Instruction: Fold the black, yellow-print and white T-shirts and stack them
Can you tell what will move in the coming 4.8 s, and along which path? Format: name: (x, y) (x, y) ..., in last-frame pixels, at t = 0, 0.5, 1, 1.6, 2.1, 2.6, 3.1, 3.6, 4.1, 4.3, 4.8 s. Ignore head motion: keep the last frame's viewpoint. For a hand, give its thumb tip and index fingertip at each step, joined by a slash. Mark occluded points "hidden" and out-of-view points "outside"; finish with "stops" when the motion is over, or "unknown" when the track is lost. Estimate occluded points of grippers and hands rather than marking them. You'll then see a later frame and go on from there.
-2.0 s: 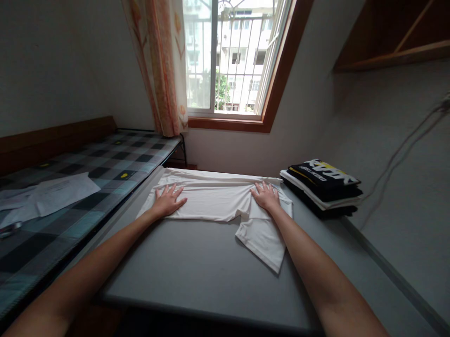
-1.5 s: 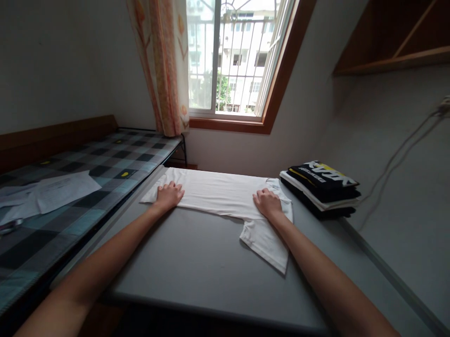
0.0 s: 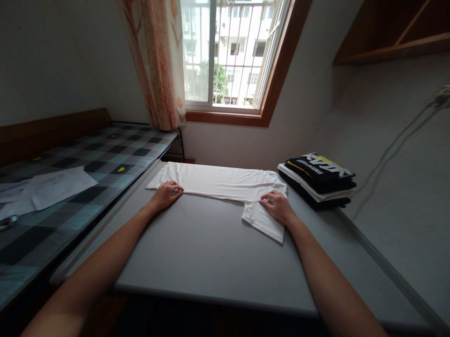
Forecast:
left hand: (182, 192)/(183, 193) (165, 189)/(169, 187) (160, 181)/(160, 181) (157, 182)/(151, 184) (156, 184)/(153, 181) (157, 182)/(155, 183) (158, 184)/(156, 183) (158, 187)/(157, 183) (158, 186)/(157, 183) (158, 184)/(158, 183) (150, 171)/(149, 168)
right hand: (260, 200)/(260, 201) (264, 200)/(264, 202) (264, 200)/(263, 202) (264, 200)/(263, 202) (264, 199)/(264, 201) (270, 197)/(269, 199) (263, 199)/(263, 201) (267, 198)/(265, 199) (267, 198)/(265, 199) (266, 198)/(266, 199) (272, 193)/(270, 193)

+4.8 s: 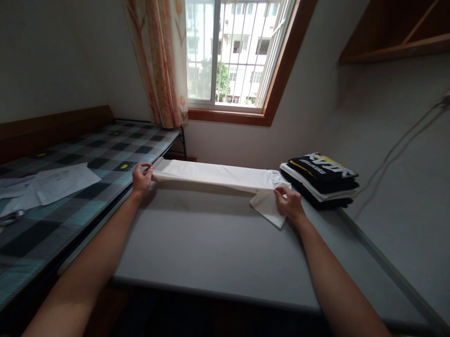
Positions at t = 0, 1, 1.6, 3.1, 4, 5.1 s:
left hand: (154, 168)/(153, 165) (164, 183)/(164, 172) (160, 175)/(163, 168) (188, 193)/(189, 193) (182, 191)/(184, 193) (169, 181)/(171, 180)
right hand: (274, 192)/(273, 192) (235, 196)/(237, 186) (245, 190)/(243, 193) (243, 194)/(242, 196) (243, 196)/(242, 199) (239, 201)/(243, 190)

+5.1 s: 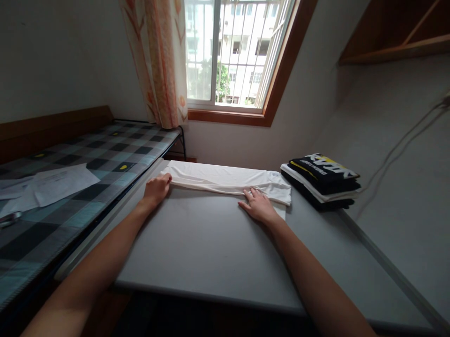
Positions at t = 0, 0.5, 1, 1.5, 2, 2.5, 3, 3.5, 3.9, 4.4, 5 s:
left hand: (168, 182)/(170, 181) (169, 185)/(174, 185) (168, 184)/(171, 185) (163, 178)/(167, 177) (164, 184)/(167, 183) (167, 185)/(167, 181) (172, 184)/(169, 182) (179, 188)/(178, 182) (176, 186)/(171, 182) (173, 185)/(171, 180) (184, 189)/(185, 183)
right hand: (239, 202)/(243, 191) (245, 197)/(247, 189) (255, 192)/(261, 185) (257, 195)/(259, 199) (259, 195)/(260, 191) unknown

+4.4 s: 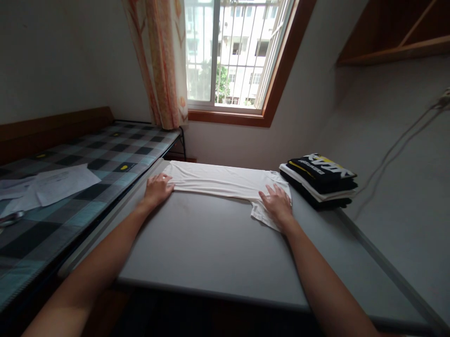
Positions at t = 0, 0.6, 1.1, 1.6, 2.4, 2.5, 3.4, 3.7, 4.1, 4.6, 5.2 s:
left hand: (174, 184)/(171, 179) (184, 189)/(185, 183) (188, 195)/(191, 189) (185, 190)/(186, 184) (183, 190)/(184, 184) (182, 189)/(183, 184) (203, 198)/(206, 191) (243, 227)/(251, 208) (256, 199)/(248, 203) (247, 190)/(244, 193) (237, 191)/(246, 188)
right hand: (260, 192)/(266, 187) (259, 197)/(264, 190) (261, 196)/(265, 190) (280, 190)/(280, 190) (266, 226)/(269, 222) (265, 226)/(268, 223) (259, 228)/(262, 224) (260, 221)/(261, 218) (263, 192)/(264, 196) (272, 188)/(275, 179) (265, 194)/(263, 190)

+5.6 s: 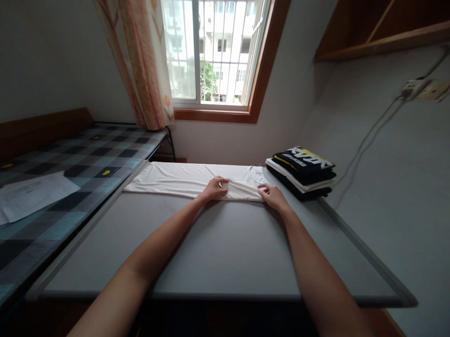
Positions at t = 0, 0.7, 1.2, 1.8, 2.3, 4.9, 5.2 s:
left hand: (227, 191)/(229, 184) (224, 194)/(234, 186) (225, 193)/(228, 187) (232, 198)/(238, 190) (233, 197)/(237, 191) unknown
right hand: (259, 192)/(257, 189) (258, 193)/(252, 186) (259, 191)/(257, 186) (257, 193)/(255, 189) (241, 182)/(238, 183) (260, 188)/(258, 189) (259, 189)/(262, 196)

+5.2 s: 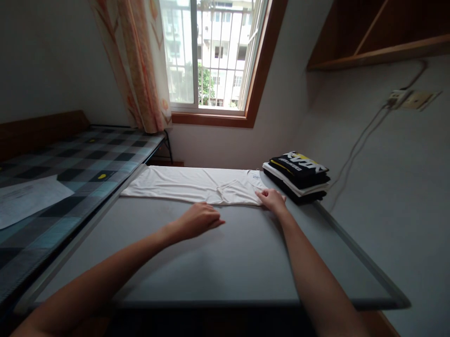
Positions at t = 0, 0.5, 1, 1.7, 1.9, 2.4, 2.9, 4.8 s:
left hand: (225, 225)/(211, 230) (178, 204)/(182, 201) (181, 205)/(185, 206) (137, 203)/(146, 197) (132, 197)/(136, 194) (127, 179)/(127, 180) (113, 179)/(115, 182) unknown
right hand: (256, 193)/(260, 200) (256, 197)/(264, 206) (262, 196)/(270, 203) (271, 206)/(268, 202) (270, 203)/(268, 200) (271, 188)/(272, 187) (270, 199)/(270, 200) (270, 195)/(268, 194)

